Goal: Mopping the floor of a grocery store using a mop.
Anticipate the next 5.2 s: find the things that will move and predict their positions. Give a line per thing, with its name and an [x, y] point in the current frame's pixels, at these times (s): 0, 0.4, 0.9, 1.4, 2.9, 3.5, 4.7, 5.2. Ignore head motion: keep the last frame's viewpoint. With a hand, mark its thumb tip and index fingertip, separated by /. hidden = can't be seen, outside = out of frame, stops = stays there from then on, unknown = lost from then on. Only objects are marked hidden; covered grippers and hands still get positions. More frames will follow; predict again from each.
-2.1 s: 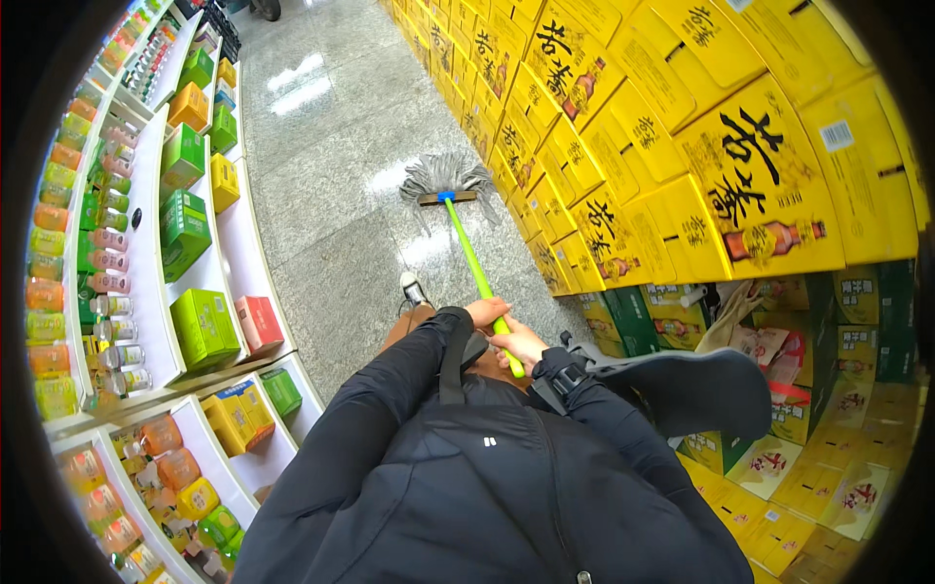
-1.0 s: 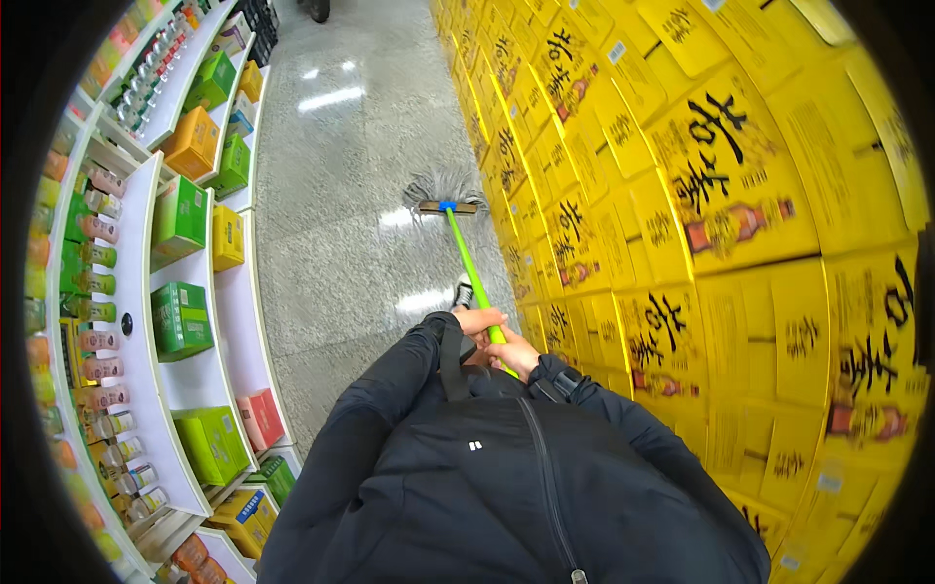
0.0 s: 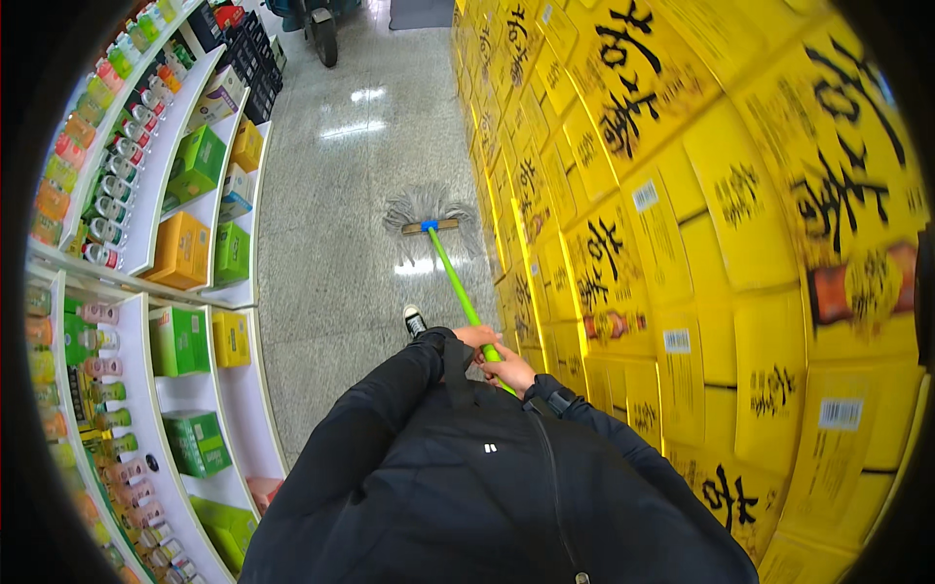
string mop with green handle: [446, 261] [413, 183] [404, 107] [408, 59] outside outside outside outside
left hand: [501, 336]/[495, 344] [467, 248]/[464, 261] [436, 152]/[440, 162] [430, 95]/[433, 104] [388, 16]/[392, 16] [391, 4]/[396, 4] outside outside
right hand: [482, 368]/[482, 358] [446, 273]/[445, 265] [421, 162]/[422, 158] [417, 92]/[419, 92] [380, 13]/[384, 14] outside outside outside

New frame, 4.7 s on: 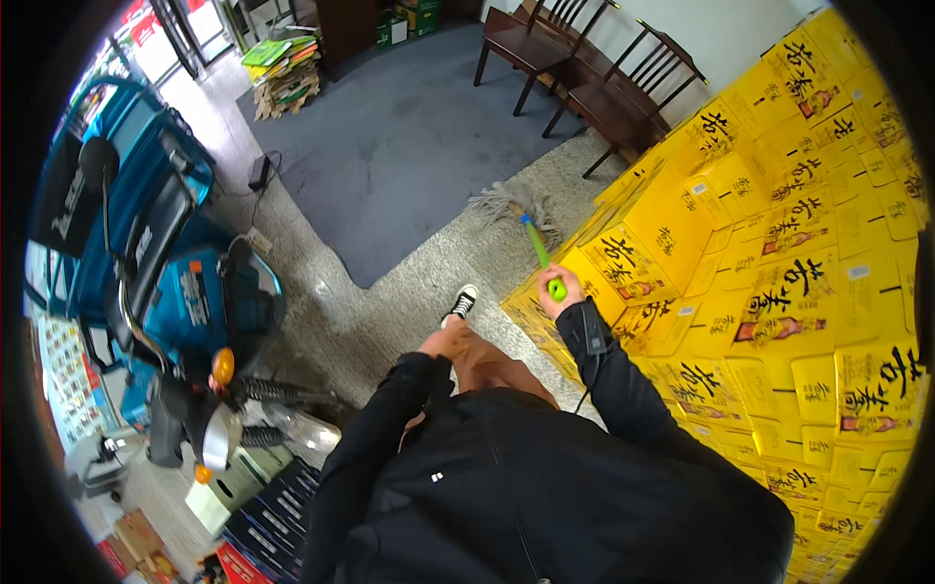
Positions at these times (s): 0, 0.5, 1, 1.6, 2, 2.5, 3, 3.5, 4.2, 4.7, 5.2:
string mop with green handle: [535, 237] [592, 157] [589, 150] [533, 154] [427, 219] [343, 229] [320, 232] [328, 231] [326, 221] [363, 261] [393, 382]
left hand: [463, 347]/[464, 323] [430, 250]/[430, 249] [478, 186]/[480, 191] [477, 173]/[492, 187] [379, 174]/[378, 188] [319, 235]/[322, 245] [272, 228]/[284, 230] [279, 190]/[282, 199] [273, 170]/[276, 173] [296, 212]/[295, 222] [337, 326]/[337, 336]
right hand: [555, 264]/[555, 267] [593, 197]/[593, 199] [572, 202]/[575, 203] [462, 175]/[456, 191] [298, 246]/[291, 270] [262, 133]/[269, 149] [236, 95]/[230, 115] [264, 66]/[249, 100] [267, 60]/[257, 87] [294, 127]/[284, 156] [322, 258]/[320, 285]

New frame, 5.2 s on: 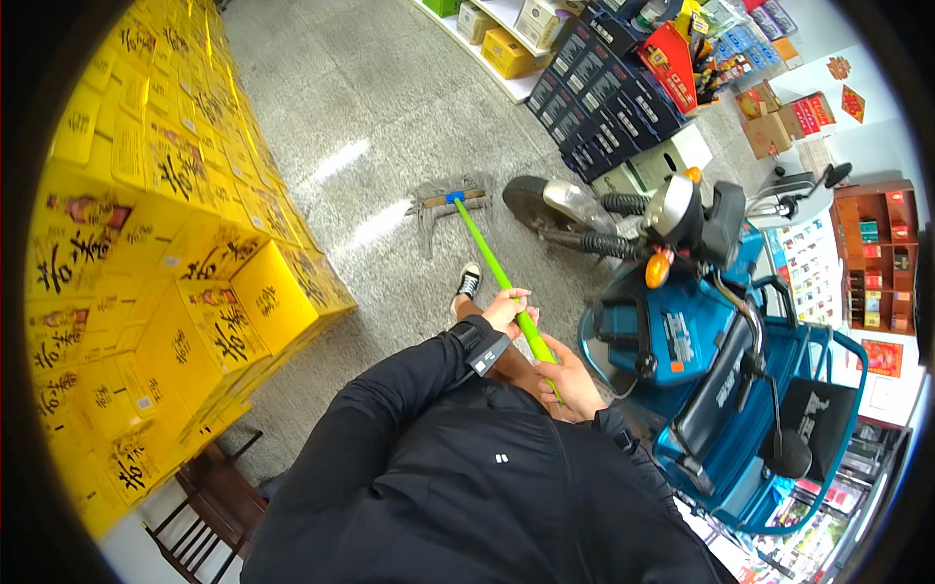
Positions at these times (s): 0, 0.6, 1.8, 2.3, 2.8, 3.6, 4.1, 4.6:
string mop with green handle: [481, 242] [503, 119] outside outside outside outside outside outside
left hand: [525, 302]/[525, 293] [526, 184]/[532, 178] unknown
right hand: [538, 366]/[540, 342] [553, 188]/[546, 182] outside outside outside outside outside outside

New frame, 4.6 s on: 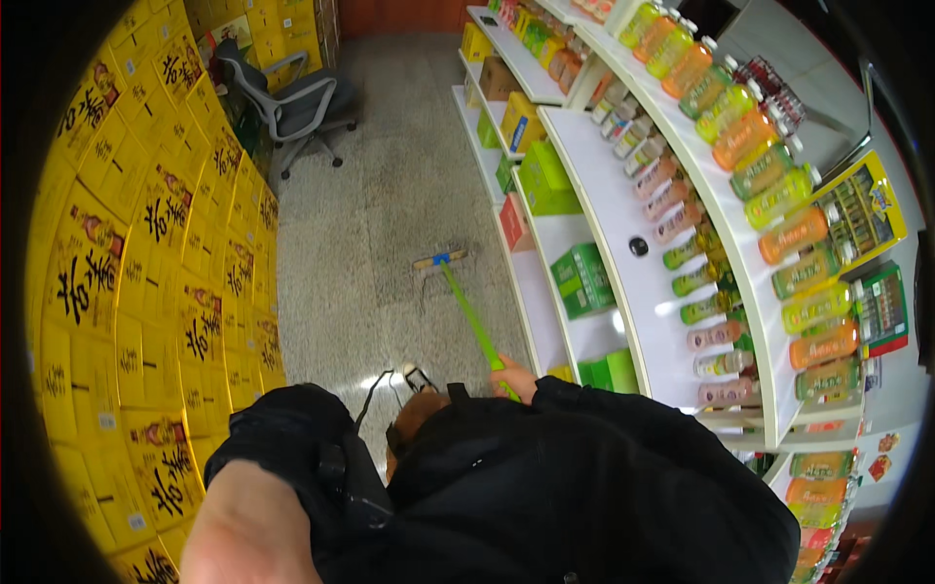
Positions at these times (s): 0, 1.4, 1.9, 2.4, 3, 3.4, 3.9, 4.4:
string mop with green handle: [462, 298] [417, 106] [408, 62] [410, 30] [422, 17] [417, 4] outside outside
right hand: [493, 379]/[491, 366] [448, 145]/[450, 145] [424, 87]/[421, 91] [404, 51]/[406, 51] [405, 22]/[406, 23] [407, 3]/[407, 3] outside [431, 0]/[430, 1]

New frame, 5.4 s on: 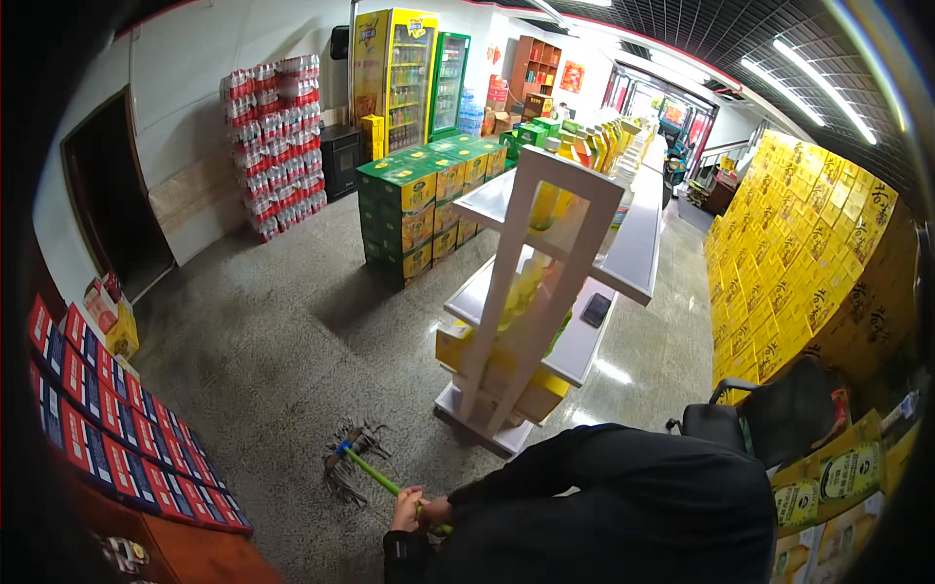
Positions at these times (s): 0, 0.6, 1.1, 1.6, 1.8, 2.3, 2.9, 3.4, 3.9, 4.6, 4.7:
string mop with green handle: [367, 467] [291, 425] [251, 344] [253, 284] [255, 284] [258, 267] [285, 219] [294, 201] [294, 186] [312, 168] [314, 167]
left hand: [419, 493]/[420, 490] [328, 453]/[333, 451] [280, 368]/[285, 366] [279, 315]/[282, 315] [276, 311]/[281, 311] [273, 295]/[278, 295] [292, 242]/[296, 243] [298, 220]/[303, 221] [293, 202]/[298, 203] [307, 183]/[310, 185] [309, 182]/[312, 184]
right hand: [420, 526]/[419, 524] [318, 486]/[320, 486] [262, 374]/[263, 375] [258, 326]/[262, 327] [248, 313]/[252, 315] [247, 290]/[250, 290] [272, 229]/[273, 231] [283, 210]/[284, 211] [281, 192]/[281, 193] [294, 172]/[295, 172] [296, 171]/[297, 171]

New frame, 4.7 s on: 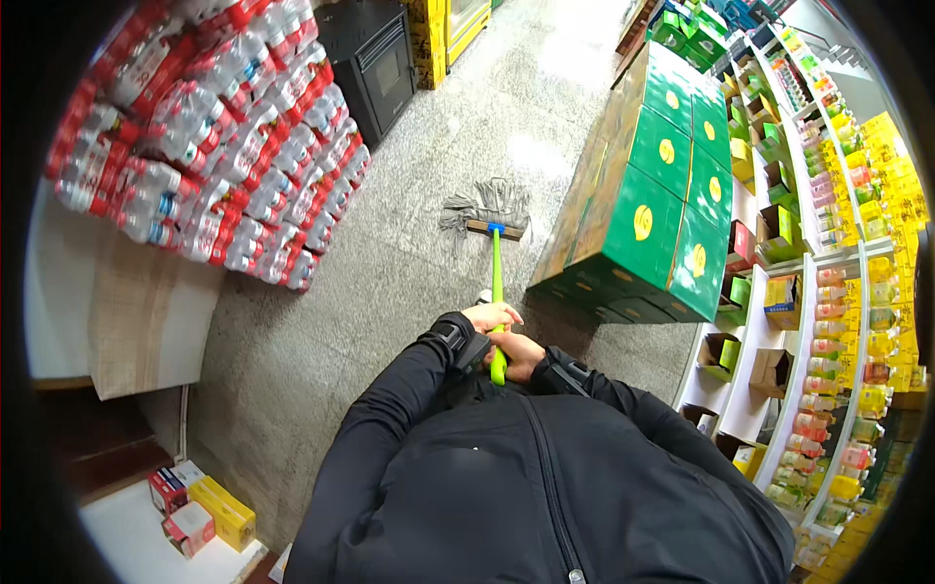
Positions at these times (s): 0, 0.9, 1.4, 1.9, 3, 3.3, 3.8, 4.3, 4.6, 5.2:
string mop with green handle: [497, 266] [539, 131] [539, 70] [567, 43] outside outside outside outside outside outside
left hand: [511, 322]/[521, 322] [542, 182]/[548, 186] [548, 111]/[553, 116] [564, 74]/[570, 77] [592, 16]/[595, 19] outside/[592, 2] outside outside outside outside
right hand: [482, 336]/[483, 335] [526, 167]/[527, 168] [532, 87]/[532, 88] [551, 47]/[551, 48] [580, 2]/[581, 3] outside outside outside outside outside

